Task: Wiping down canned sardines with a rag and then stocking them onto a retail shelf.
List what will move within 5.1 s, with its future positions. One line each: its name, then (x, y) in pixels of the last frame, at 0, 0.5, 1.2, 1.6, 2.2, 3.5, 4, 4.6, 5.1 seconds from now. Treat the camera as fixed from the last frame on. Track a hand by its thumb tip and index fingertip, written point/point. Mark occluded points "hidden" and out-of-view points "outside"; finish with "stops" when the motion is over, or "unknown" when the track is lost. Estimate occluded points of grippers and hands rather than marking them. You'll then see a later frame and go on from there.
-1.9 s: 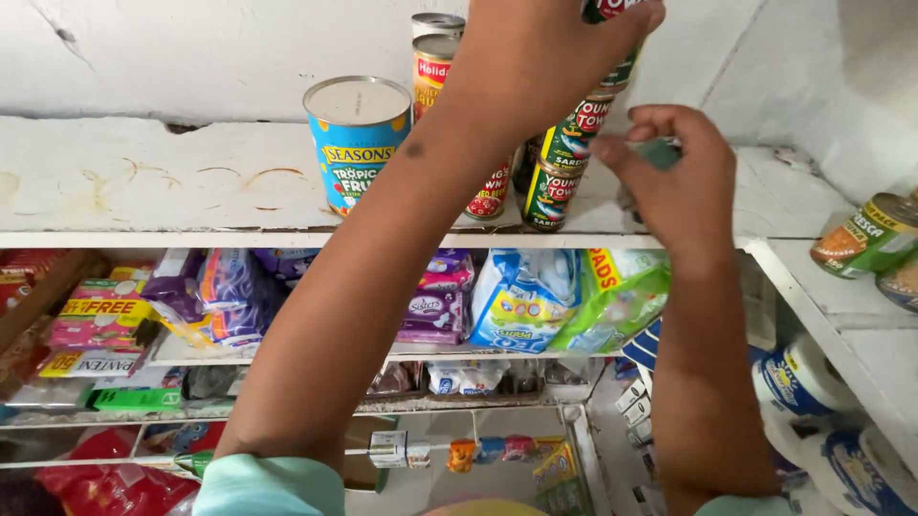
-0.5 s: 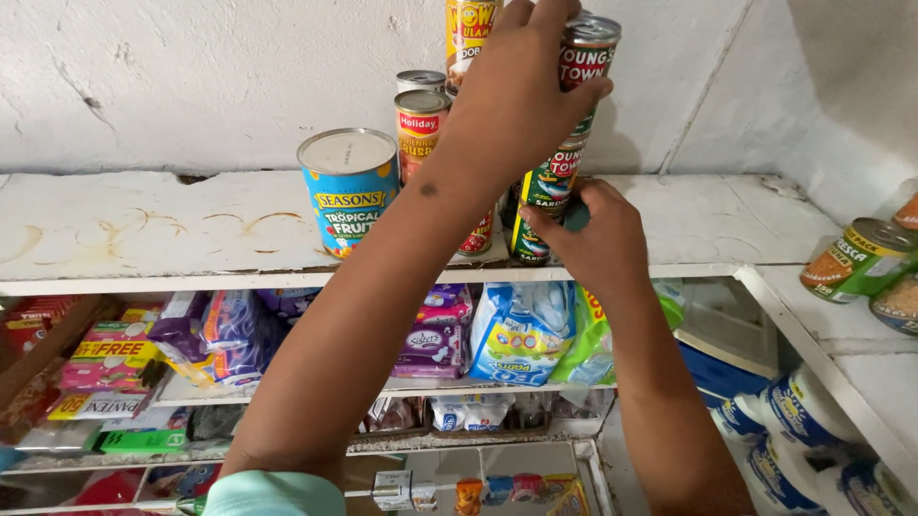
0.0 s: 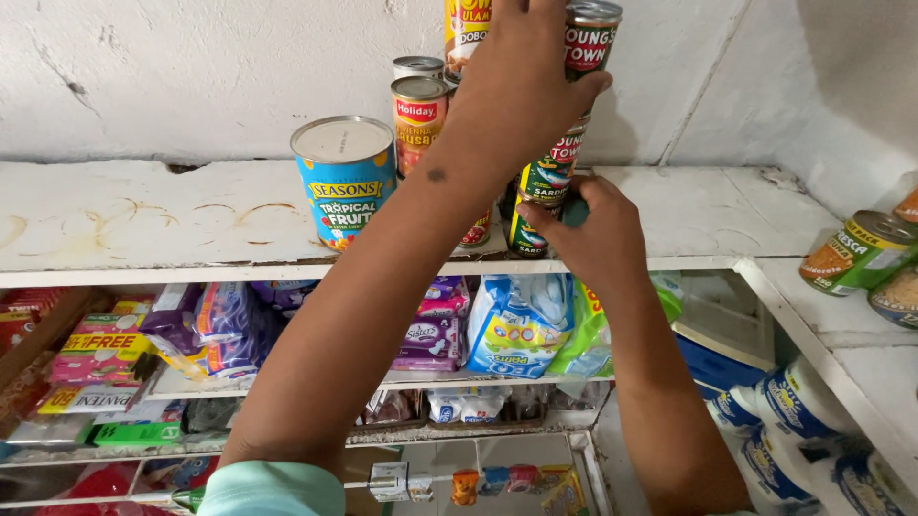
blue-green folded rag: (574, 211) (603, 277) outside outside outside outside outside outside outside
green Young's Town sardine can: (587, 50) (582, 119) hidden hidden hidden hidden hidden hidden hidden
right hand: (522, 209)/(553, 191) (548, 283)/(583, 252) outside outside outside outside outside outside outside

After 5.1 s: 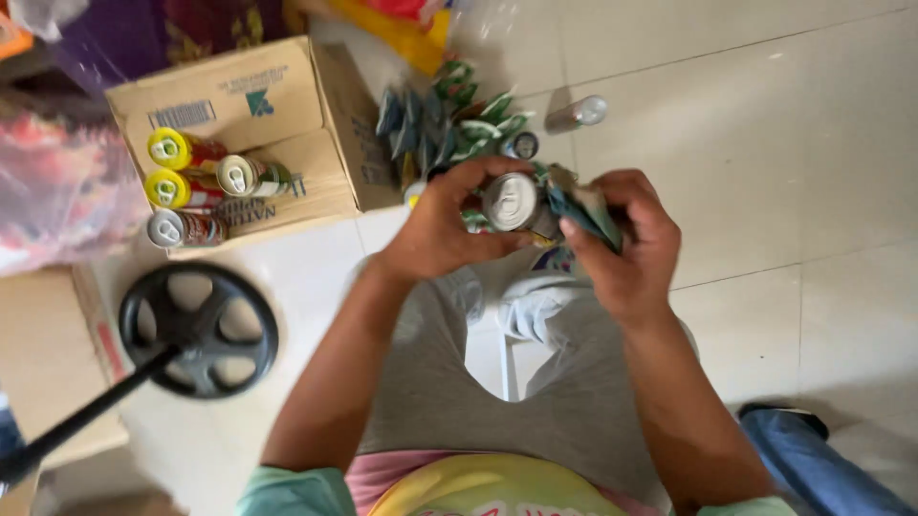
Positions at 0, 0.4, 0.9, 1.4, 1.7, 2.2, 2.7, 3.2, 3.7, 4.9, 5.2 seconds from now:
blue-green folded rag: (581, 211) (724, 503) outside outside outside outside outside outside outside outside outside
green Young's Town sardine can: (514, 205) (574, 439) outside outside outside outside outside outside outside outside outside
left hand: (523, 251)/(525, 175) (552, 389)/(604, 395) outside outside outside outside outside outside outside outside outside
right hand: (566, 224)/(585, 203) outside/(750, 515) outside outside outside outside outside outside outside outside outside

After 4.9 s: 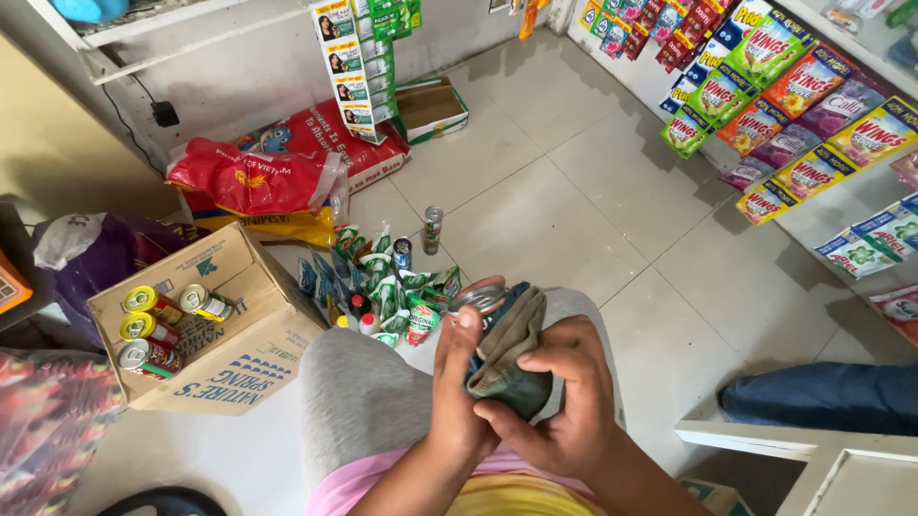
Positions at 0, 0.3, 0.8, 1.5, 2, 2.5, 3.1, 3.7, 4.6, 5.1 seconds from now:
blue-green folded rag: (509, 353) (526, 355) (491, 341) (503, 352) (559, 324) (537, 335) (553, 352) (575, 335) (514, 351) (536, 316)
green Young's Town sardine can: (479, 318) (495, 322) hidden hidden (506, 358) (504, 344) (505, 351) (521, 351) (489, 357) (508, 356)
left hand: (465, 313)/(498, 288) (472, 322)/(502, 299) (442, 303)/(495, 300) (455, 309)/(516, 304) (463, 310)/(514, 311) (465, 303)/(514, 291) (487, 333)/(505, 295) (491, 334)/(508, 291) (460, 313)/(508, 299) (470, 312)/(509, 293)
right hand: (484, 404)/(534, 359) (504, 395)/(542, 359) (478, 429)/(515, 341) (527, 411)/(528, 364) (575, 349)/(575, 317) (531, 378)/(555, 350) (557, 407)/(574, 356) (545, 357)/(583, 341) (503, 364)/(533, 344) (522, 336)/(556, 319)

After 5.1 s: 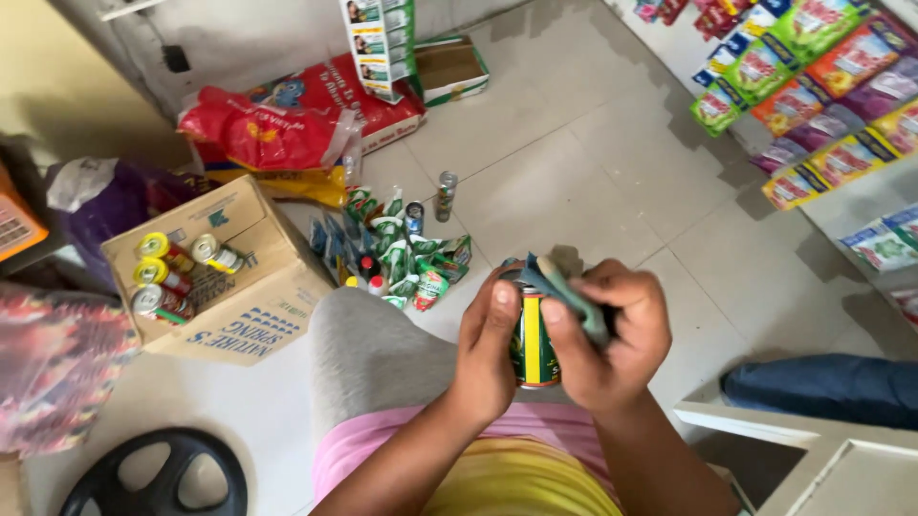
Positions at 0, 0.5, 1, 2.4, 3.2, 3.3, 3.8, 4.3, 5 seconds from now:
blue-green folded rag: (568, 294) (571, 292) (569, 313) (594, 295) (539, 351) (534, 373) (556, 349) (579, 321) (574, 320)
green Young's Town sardine can: (532, 333) (542, 331) (536, 313) (557, 349) (527, 305) (519, 313) (529, 348) (545, 358) (544, 355)
left hand: (498, 284)/(537, 267) (509, 281)/(553, 265) (494, 270)/(552, 271) (536, 299)/(563, 281) (494, 280)/(530, 273) (483, 272)/(523, 266) (518, 303)/(535, 293) (514, 305)/(554, 310) (516, 307)/(543, 296)
right hand: (551, 313)/(589, 299) (554, 315)/(589, 303) (545, 330)/(582, 319) (577, 308)/(616, 301) (531, 355)/(561, 346) (513, 384)/(540, 376) (546, 361)/(582, 350) (553, 332)/(588, 322) (555, 328)/(590, 317)

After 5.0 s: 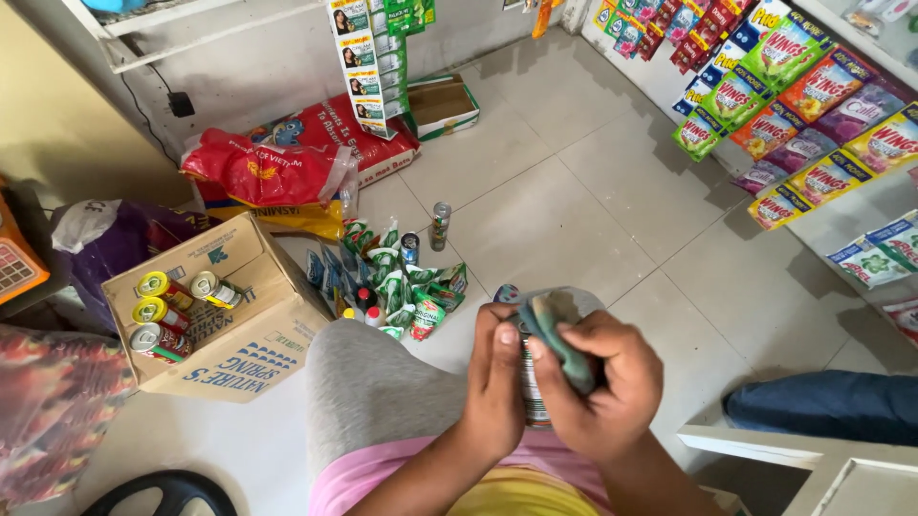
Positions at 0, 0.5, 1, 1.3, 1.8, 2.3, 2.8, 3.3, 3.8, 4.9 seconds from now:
blue-green folded rag: (558, 340) (548, 358) (532, 390) (569, 345) (579, 338) (517, 396) (577, 328) (535, 361) (512, 353) (553, 348)
green Young's Town sardine can: (534, 376) (518, 365) (509, 328) (532, 368) (539, 365) (494, 325) (523, 364) (489, 339) (481, 337) (513, 338)
left hand: (504, 330)/(529, 318) (488, 335)/(513, 314) (477, 321)/(501, 299) (505, 335)/(520, 312) (507, 333)/(523, 315) (463, 314)/(482, 294) (495, 328)/(512, 312) (465, 333)/(477, 299) (451, 321)/(477, 299) (517, 341)/(500, 303)
right hand: (541, 349)/(573, 337) (526, 368)/(559, 353) (505, 404)/(535, 394) (548, 354)/(583, 339) (550, 344)/(582, 331) (496, 403)/(525, 391) (564, 312)/(596, 307) (510, 377)/(539, 353) (526, 384)/(521, 348) (557, 348)/(535, 295)

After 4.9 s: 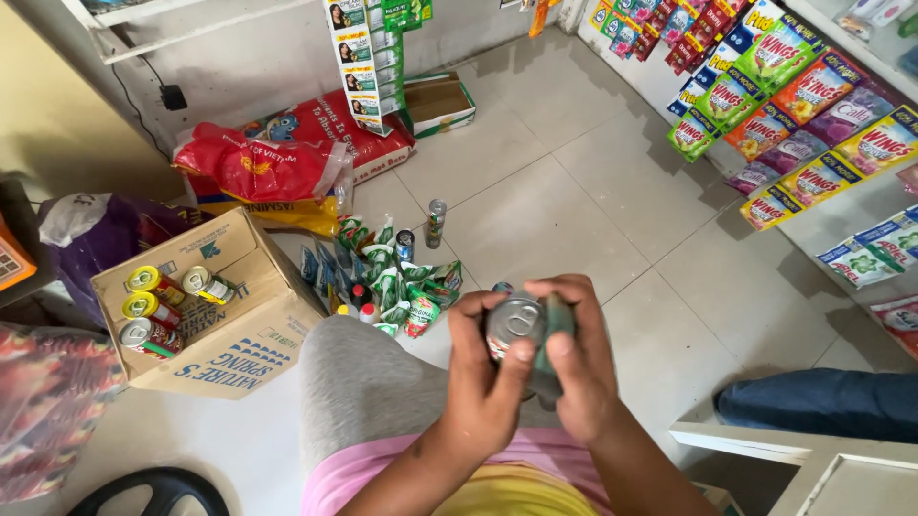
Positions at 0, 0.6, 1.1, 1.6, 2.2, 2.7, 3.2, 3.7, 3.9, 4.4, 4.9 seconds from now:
blue-green folded rag: (552, 344) (518, 365) (560, 311) (553, 325) (563, 299) (544, 308) (556, 301) (542, 309) (555, 285) (477, 325) (513, 292)
green Young's Town sardine can: (512, 334) (500, 330) (531, 378) (502, 358) (528, 363) (517, 354) (502, 332) (484, 321) (500, 326) (461, 294) (495, 322)
left hand: (516, 337)/(499, 298) (467, 300)/(497, 283) (514, 332)/(530, 311) (490, 317)/(503, 299) (518, 330)/(522, 309) (500, 321)/(508, 303) (486, 306)/(489, 278) (456, 298)/(464, 269) (462, 300)/(475, 271) (421, 283)/(446, 257) (486, 298)/(479, 274)
right hand: (557, 344)/(534, 291) (516, 345)/(520, 285) (556, 314)/(572, 238) (526, 353)/(561, 277) (561, 343)/(587, 239) (545, 326)/(530, 282) (564, 308)/(553, 242) (532, 327)/(535, 279) (552, 291)/(542, 245) (479, 374)/(488, 298) (524, 332)/(523, 270)

